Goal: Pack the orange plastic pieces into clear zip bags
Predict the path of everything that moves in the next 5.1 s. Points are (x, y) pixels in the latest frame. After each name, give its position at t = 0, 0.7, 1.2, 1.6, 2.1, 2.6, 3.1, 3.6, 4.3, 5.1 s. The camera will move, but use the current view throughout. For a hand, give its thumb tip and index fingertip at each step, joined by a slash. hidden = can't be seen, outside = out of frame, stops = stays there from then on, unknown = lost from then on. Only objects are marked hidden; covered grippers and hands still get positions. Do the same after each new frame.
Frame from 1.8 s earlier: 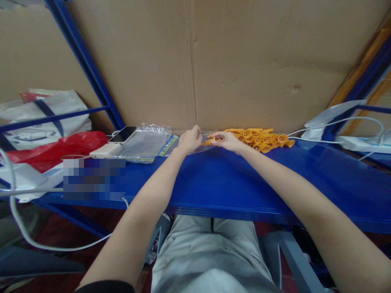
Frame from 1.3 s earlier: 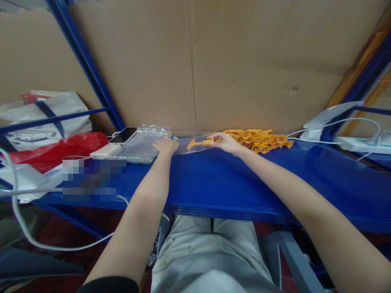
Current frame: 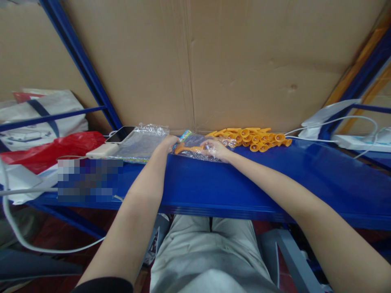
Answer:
orange plastic piece: (189, 149) (186, 153) (182, 150) (180, 148) (180, 148) (180, 149) (181, 150) hidden hidden (186, 155)
orange plastic piece: hidden hidden hidden (214, 139) (209, 141) (217, 134) (221, 135) (204, 143) (201, 147) (196, 146)
left hand: (184, 142)/(183, 140) (189, 143)/(186, 143) (178, 143)/(175, 137) (178, 141)/(172, 134) (172, 144)/(171, 139) stops
right hand: (199, 152)/(200, 147) (198, 156)/(197, 149) (218, 134)/(215, 134) (216, 144)/(216, 140) (213, 144)/(214, 139) (220, 130)/(219, 126) (229, 126)/(227, 123) (211, 143)/(212, 138) (207, 152)/(205, 146) (207, 151)/(204, 143)

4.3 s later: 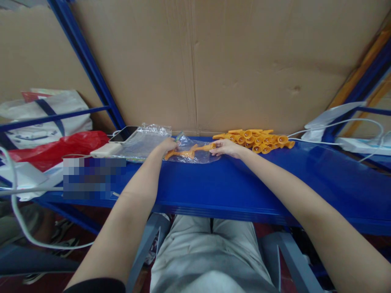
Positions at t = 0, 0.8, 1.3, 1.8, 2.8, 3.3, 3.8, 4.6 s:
orange plastic piece: hidden (188, 155) (189, 155) (188, 156) (187, 158) (187, 158) (178, 154) (183, 154)
orange plastic piece: (203, 148) (198, 147) (196, 147) (195, 147) (194, 143) (194, 144) (185, 143) (189, 144)
right hand: (209, 153)/(207, 147) (208, 151)/(206, 144) (207, 153)/(205, 145) (204, 153)/(202, 146) (204, 150)/(205, 144) (204, 152)/(201, 146) (216, 144)/(211, 145) (230, 138)/(228, 136)

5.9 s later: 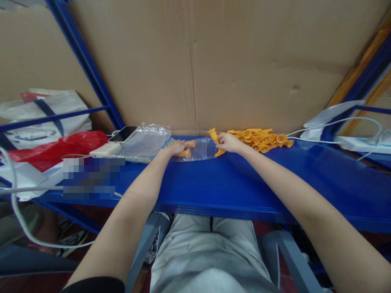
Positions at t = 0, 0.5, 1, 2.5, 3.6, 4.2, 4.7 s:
orange plastic piece: (216, 142) (218, 146) (210, 148) (209, 146) (206, 147) (200, 144) (200, 144)
right hand: (218, 147)/(216, 143) (224, 147)/(222, 148) (218, 148)/(214, 151) (215, 149)/(214, 149) (209, 153)/(215, 148) (207, 150)/(206, 145) (207, 151)/(205, 144)

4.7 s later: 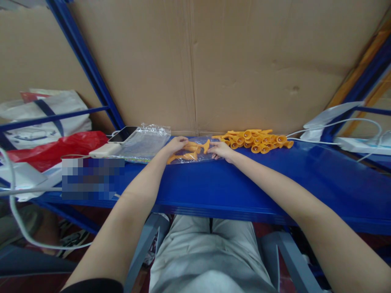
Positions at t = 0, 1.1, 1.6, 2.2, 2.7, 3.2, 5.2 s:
left hand: (188, 141)/(189, 142) (189, 138)/(190, 140) (186, 149)/(184, 151) (192, 152)/(187, 153) (191, 149)/(189, 152) (191, 149)/(189, 151) (192, 146)/(191, 149)
right hand: (207, 152)/(205, 144) (204, 149)/(205, 146) (206, 150)/(203, 143) (203, 150)/(202, 150) (197, 157)/(192, 157) (196, 156)/(189, 154) unknown

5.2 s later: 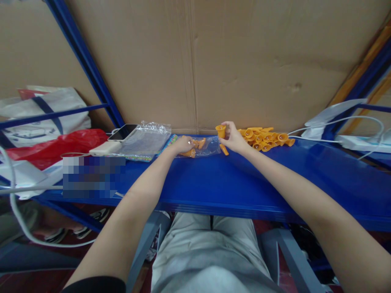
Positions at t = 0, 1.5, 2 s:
orange plastic piece: (186, 153) (172, 151) (172, 151)
orange plastic piece: (197, 143) (188, 140) (187, 139)
left hand: (192, 144)/(192, 147) (209, 149)/(215, 152) (207, 143)/(213, 145)

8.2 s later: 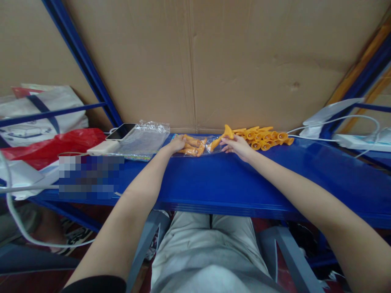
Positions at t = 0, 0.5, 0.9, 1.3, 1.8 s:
orange plastic piece: (221, 139) (222, 144) (215, 145) (210, 145) (205, 145)
right hand: (219, 138)/(222, 138) (226, 137)/(223, 138) (219, 142)/(220, 142) (217, 144)/(216, 143) (211, 147)/(211, 145)

